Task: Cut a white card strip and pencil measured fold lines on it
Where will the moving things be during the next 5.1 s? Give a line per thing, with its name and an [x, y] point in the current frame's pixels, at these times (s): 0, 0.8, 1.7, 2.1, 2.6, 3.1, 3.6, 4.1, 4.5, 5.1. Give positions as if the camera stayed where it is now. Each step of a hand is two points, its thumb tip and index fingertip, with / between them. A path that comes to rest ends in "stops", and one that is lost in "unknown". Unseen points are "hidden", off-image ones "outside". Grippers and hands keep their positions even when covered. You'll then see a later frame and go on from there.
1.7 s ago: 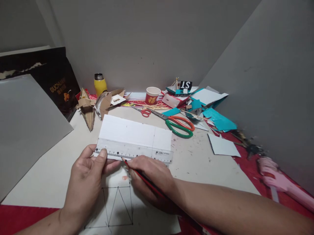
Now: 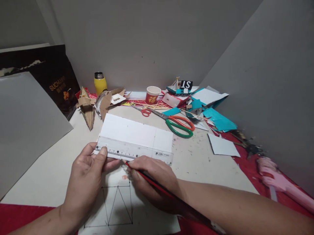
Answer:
white card strip: [136, 138] [131, 164] [129, 193] [136, 195] [149, 201] [157, 204] [161, 205] [162, 208] [160, 204] [155, 207]
clear plastic ruler: [134, 150] [125, 173] [160, 145] [151, 152] [161, 160] [168, 171] [169, 189] [166, 190] [162, 185] [160, 192]
red and black pencil: [162, 191] [148, 184] [192, 159] [177, 162] [195, 173] [205, 196] [206, 213] [192, 186] [192, 180] [189, 178]
left hand: [113, 145]/[111, 145] [115, 142]/[117, 141] [114, 139]/[114, 133] [124, 198]/[119, 200] [134, 202]/[124, 213] [135, 190]/[135, 188] [151, 214]/[153, 193] outside/[157, 203] [152, 230]/[157, 203] [125, 171]/[123, 150]
right hand: [135, 175]/[127, 173] [135, 194]/[131, 162] [169, 147]/[159, 143] [161, 150]/[152, 143] [169, 163]/[159, 153] [185, 177]/[170, 167] [185, 189]/[169, 177] [179, 175]/[169, 158] [178, 168]/[169, 152] [175, 175]/[169, 153]

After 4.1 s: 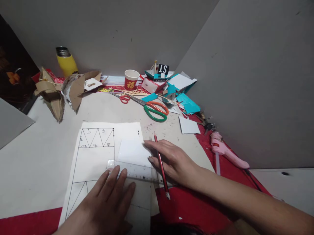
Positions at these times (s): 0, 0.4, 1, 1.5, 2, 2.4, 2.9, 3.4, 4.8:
white card strip: [137, 188] [135, 186] [128, 191] [126, 199] [114, 198] [112, 196] [121, 189] [120, 185] [124, 177]
clear plastic ruler: [141, 172] [138, 169] [136, 175] [134, 171] [132, 168] [131, 160] [135, 160] [135, 155] [131, 161]
red and black pencil: [161, 165] [162, 160] [160, 158] [154, 163] [154, 173] [152, 170] [158, 177] [157, 171] [159, 174]
paper sheet with triangle diagram: [101, 163] [101, 163] [101, 163] [95, 173] [39, 158] [41, 155] [47, 153] stops
left hand: [127, 214]/[133, 185] [128, 209]/[134, 185] [99, 164]/[97, 142] [71, 142]/[72, 125] outside outside outside/[124, 185] outside/[125, 179] [109, 205]/[131, 182]
right hand: [151, 157]/[143, 144] [151, 151]/[144, 137] [148, 158]/[144, 138] [147, 171]/[143, 139] [149, 179]/[141, 146] [147, 171]/[137, 146] [151, 175]/[138, 151] [153, 164]/[139, 152] [155, 169]/[137, 155]

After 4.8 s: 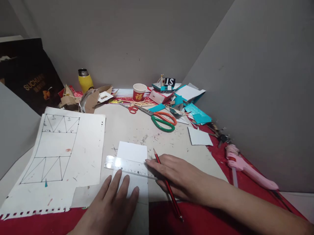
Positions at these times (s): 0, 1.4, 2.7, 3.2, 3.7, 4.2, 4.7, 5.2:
red and black pencil: [167, 185] [173, 184] [176, 187] stops
left hand: [117, 212]/[139, 192] [140, 223]/[136, 188] [128, 205]/[135, 188] [128, 205]/[135, 187] stops
right hand: [163, 179]/[145, 163] [167, 176]/[147, 168] [169, 177]/[150, 171] stops

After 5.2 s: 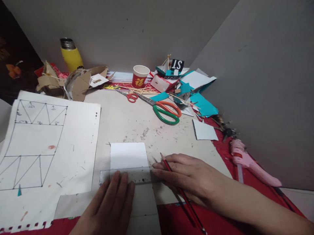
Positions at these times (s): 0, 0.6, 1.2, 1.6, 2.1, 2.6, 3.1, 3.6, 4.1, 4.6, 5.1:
red and black pencil: [182, 192] [182, 193] [181, 195] [183, 196] [198, 196] [178, 192] [178, 193] [223, 192] [155, 144] [151, 136] [153, 139]
left hand: [123, 209]/[132, 187] [123, 212]/[133, 187] [125, 211]/[133, 185] [123, 211]/[133, 186] [124, 210]/[132, 187] [122, 212]/[132, 187] [132, 220]/[133, 187] [125, 210]/[132, 188] [126, 212]/[132, 188] [139, 232]/[133, 187] [136, 225]/[132, 187]
right hand: [172, 179]/[152, 173] [173, 178]/[150, 172] [172, 179]/[151, 172] [171, 180]/[152, 172] [172, 177]/[153, 167] [167, 178]/[150, 169] [167, 181]/[150, 170] [177, 185]/[145, 164] [134, 141]/[122, 150] [134, 133]/[124, 141] [136, 136]/[125, 142]

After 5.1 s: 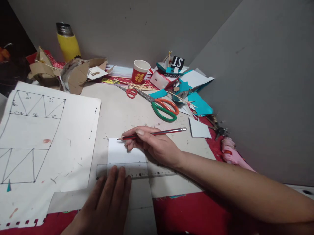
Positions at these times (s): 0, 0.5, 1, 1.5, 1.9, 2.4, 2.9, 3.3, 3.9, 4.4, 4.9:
red and black pencil: [153, 134] [154, 137] [155, 138] [161, 138] [148, 143] [142, 148] [139, 147] [135, 144] [138, 143] [138, 143] [142, 143]
left hand: [133, 218]/[130, 181] [129, 214]/[130, 182] [125, 210]/[131, 181] [123, 203]/[130, 181] [124, 204]/[130, 181] [123, 205]/[129, 181] [123, 206]/[130, 182] [123, 207]/[130, 182] [124, 205]/[130, 181] [125, 205]/[130, 182] [126, 206]/[130, 181]
right hand: [136, 130]/[124, 136] [136, 133]/[124, 138] [137, 135]/[125, 139] [131, 146]/[124, 146] [121, 156]/[118, 157] [118, 160]/[113, 164] [117, 161]/[112, 166] [116, 160]/[112, 166] [118, 160]/[117, 165] [120, 161]/[118, 166] [124, 162]/[122, 169]

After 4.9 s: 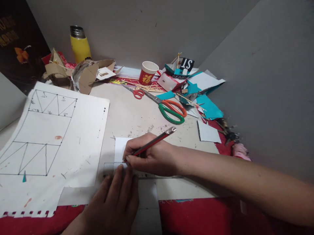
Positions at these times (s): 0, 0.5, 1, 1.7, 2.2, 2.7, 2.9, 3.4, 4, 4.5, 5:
white card strip: [139, 186] [139, 186] [139, 186] [139, 186] [139, 186] [138, 186] [137, 186] [137, 186] [137, 186] [138, 191] [133, 203]
clear plastic ruler: [144, 174] [144, 174] [143, 173] [143, 171] [143, 170] [143, 170] [142, 171] [142, 172] [142, 172] [141, 174] [160, 142]
red and black pencil: [150, 144] [154, 145] [163, 146] [182, 149] [192, 152] [212, 161] [212, 163] [200, 163] [200, 162] [185, 190] [207, 164]
left hand: [132, 205]/[136, 181] [137, 211]/[137, 181] [135, 207]/[137, 181] [137, 210]/[137, 181] [147, 228]/[137, 180] [141, 230]/[137, 181] [140, 231]/[136, 182] [142, 230]/[136, 185] [145, 230]/[136, 185] [138, 226]/[136, 185] [96, 150]/[101, 144]
right hand: [132, 161]/[130, 167] [135, 160]/[135, 168] [141, 160]/[139, 168] [155, 161]/[154, 168] [160, 161]/[159, 168] [171, 160]/[162, 163] [169, 160]/[159, 161] [165, 163]/[156, 165] [166, 163]/[158, 166] [163, 186]/[154, 167] [183, 152]/[173, 144]

